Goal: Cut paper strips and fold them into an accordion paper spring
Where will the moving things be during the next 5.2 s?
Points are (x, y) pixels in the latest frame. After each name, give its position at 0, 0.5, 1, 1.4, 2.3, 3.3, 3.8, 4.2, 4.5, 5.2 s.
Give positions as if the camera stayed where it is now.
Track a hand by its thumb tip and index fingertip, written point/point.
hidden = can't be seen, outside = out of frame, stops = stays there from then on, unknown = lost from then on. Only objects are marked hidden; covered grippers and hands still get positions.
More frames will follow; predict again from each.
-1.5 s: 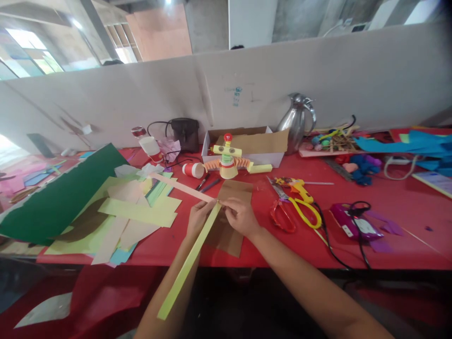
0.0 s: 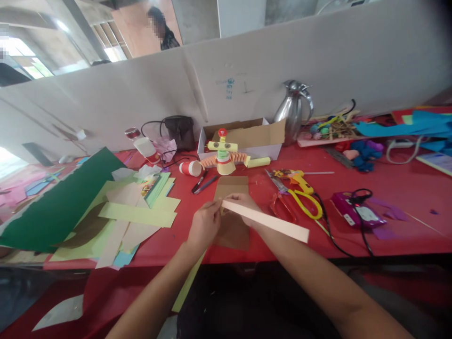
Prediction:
joined yellow and peach paper strips: (224, 204) (218, 206) (218, 213) (215, 198) (225, 196) (221, 202) (221, 202) (220, 200) (220, 199) (219, 196)
left hand: (221, 210)/(225, 201) (215, 205)/(219, 201) (218, 209)/(218, 203) (213, 197)/(211, 194) (221, 197)/(220, 193) (219, 200)/(217, 198) (219, 201)/(218, 199) (216, 198)/(214, 198) (217, 198)/(216, 198) (217, 196)/(216, 194)
right hand: (221, 201)/(224, 203) (219, 206)/(217, 204) (216, 210)/(215, 210) (220, 205)/(218, 198) (225, 192)/(222, 194) (221, 201)/(220, 197) (221, 200)/(221, 199) (220, 199)/(219, 197) (222, 197)/(219, 195) (224, 203)/(226, 200)

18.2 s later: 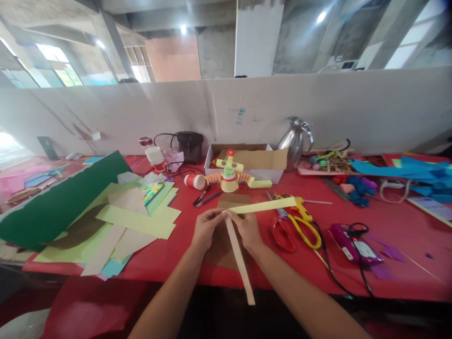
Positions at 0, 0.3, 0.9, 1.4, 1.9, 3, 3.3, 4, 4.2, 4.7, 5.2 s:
left hand: (225, 214)/(225, 210) (223, 214)/(222, 211) (224, 216)/(223, 213) (222, 213)/(221, 208) (223, 214)/(223, 213) (221, 211)/(220, 209) (225, 216)/(222, 206) (223, 215)/(223, 210) (226, 207)/(222, 191) (225, 214)/(225, 209) (221, 215)/(221, 212)
right hand: (229, 210)/(227, 210) (228, 212)/(225, 212) (233, 189)/(233, 180) (226, 220)/(222, 213) (228, 212)/(227, 211) (227, 213)/(225, 212) (227, 211)/(227, 210) (229, 208)/(227, 204) (230, 207)/(230, 205) (228, 210)/(225, 209) (227, 213)/(225, 211)

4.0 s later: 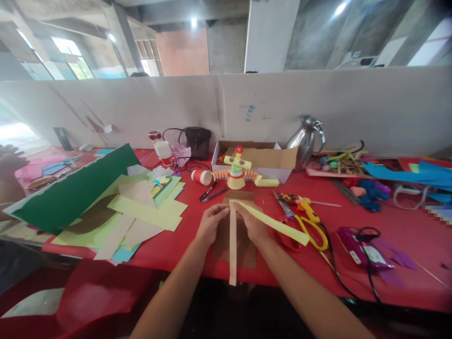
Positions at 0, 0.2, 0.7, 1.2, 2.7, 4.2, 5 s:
left hand: (229, 211)/(229, 206) (232, 203)/(228, 187) (231, 210)/(231, 205) (228, 210)/(227, 207) (170, 217)/(158, 210) unknown
right hand: (236, 204)/(234, 201) (237, 203)/(236, 201) (235, 206)/(231, 205) (233, 209)/(231, 207) (236, 208)/(236, 209) stops

